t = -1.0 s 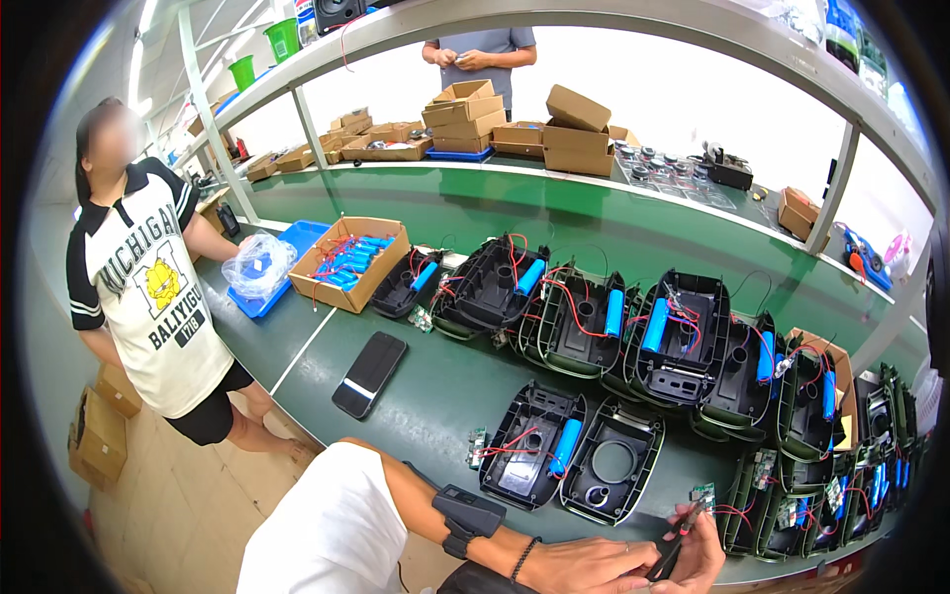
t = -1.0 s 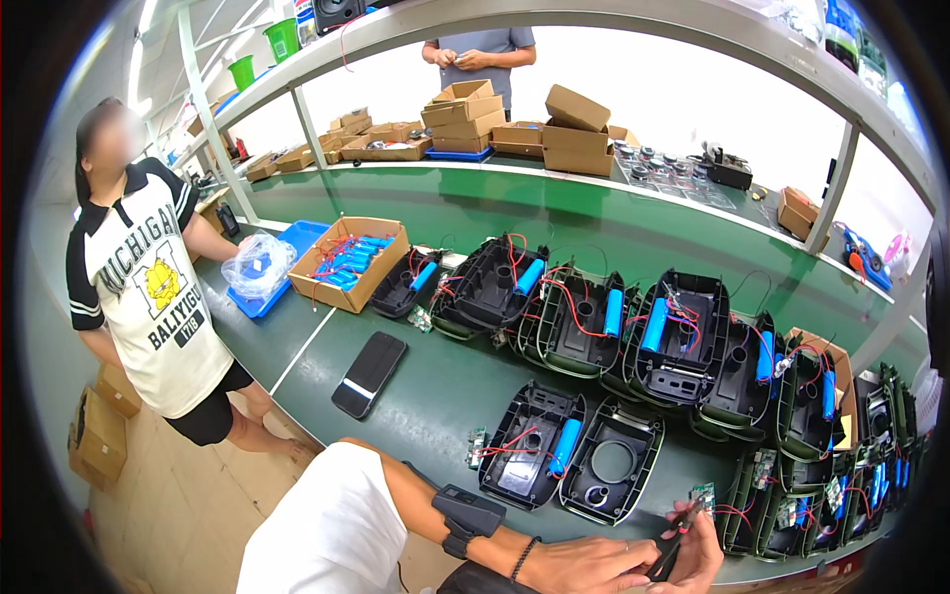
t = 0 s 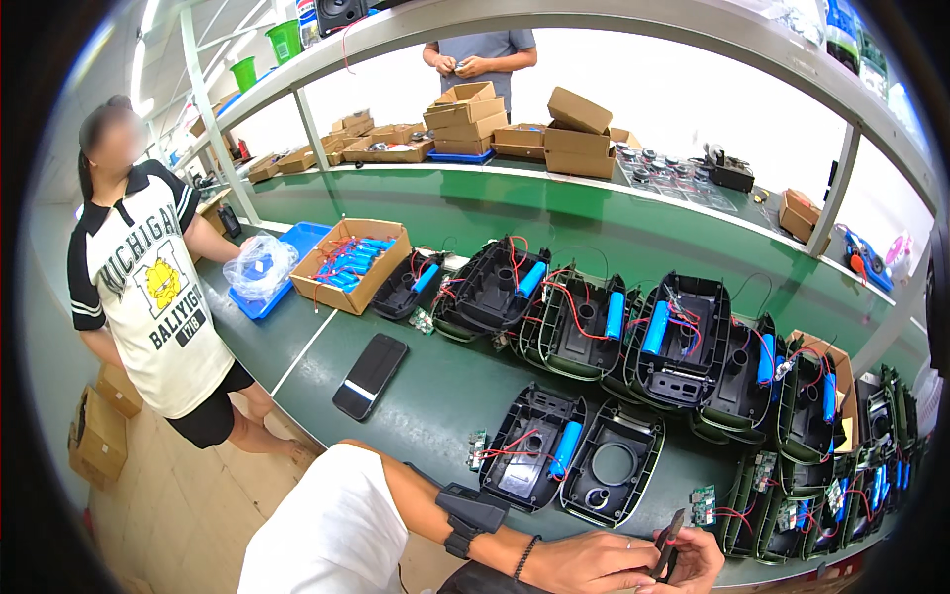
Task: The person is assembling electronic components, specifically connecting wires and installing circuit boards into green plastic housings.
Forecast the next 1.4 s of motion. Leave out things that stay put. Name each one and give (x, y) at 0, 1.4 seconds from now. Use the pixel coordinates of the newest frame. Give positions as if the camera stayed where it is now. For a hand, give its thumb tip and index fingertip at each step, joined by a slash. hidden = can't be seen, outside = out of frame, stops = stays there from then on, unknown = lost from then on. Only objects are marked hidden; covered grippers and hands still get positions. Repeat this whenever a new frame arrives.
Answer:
right hand: outside/(677, 527) (633, 593)/(694, 516)

